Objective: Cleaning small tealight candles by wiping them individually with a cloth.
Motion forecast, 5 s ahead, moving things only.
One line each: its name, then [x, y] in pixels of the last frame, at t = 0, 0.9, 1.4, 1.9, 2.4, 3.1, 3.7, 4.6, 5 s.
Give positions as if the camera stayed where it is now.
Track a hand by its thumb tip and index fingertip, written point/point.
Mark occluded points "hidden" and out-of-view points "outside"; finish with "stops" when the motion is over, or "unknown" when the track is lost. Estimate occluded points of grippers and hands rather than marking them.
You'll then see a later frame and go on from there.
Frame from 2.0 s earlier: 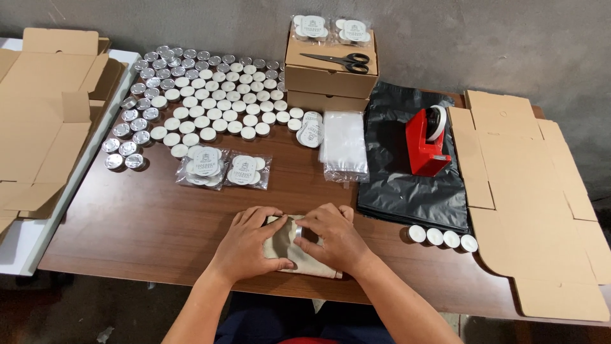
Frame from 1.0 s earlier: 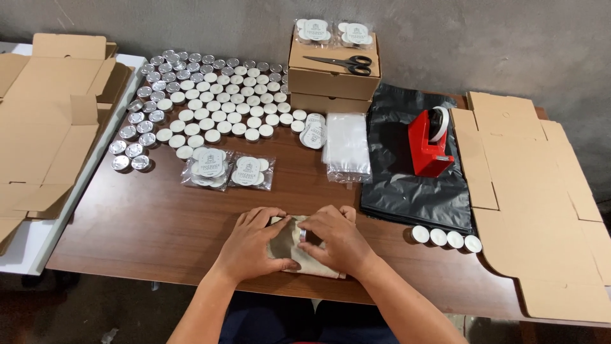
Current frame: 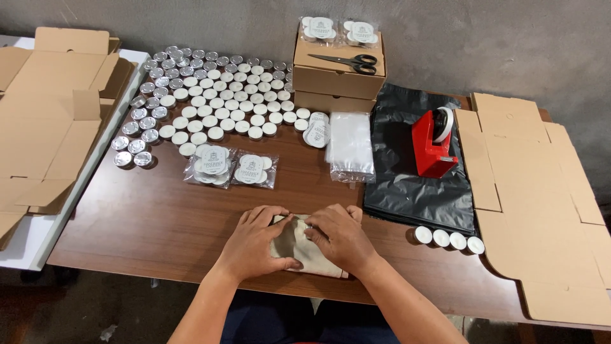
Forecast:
tealight candle in silver cup: [309, 226] [304, 242] [306, 239] [308, 235] [312, 224] [309, 232] [306, 239] [313, 224] [315, 221]
right hand: [305, 230]/[306, 222] [299, 251]/[303, 239] [301, 246]/[306, 235] [304, 244]/[308, 230] [304, 231]/[310, 220] [303, 241]/[310, 226] [301, 249]/[306, 234] [306, 234]/[311, 220] [309, 229]/[312, 217]

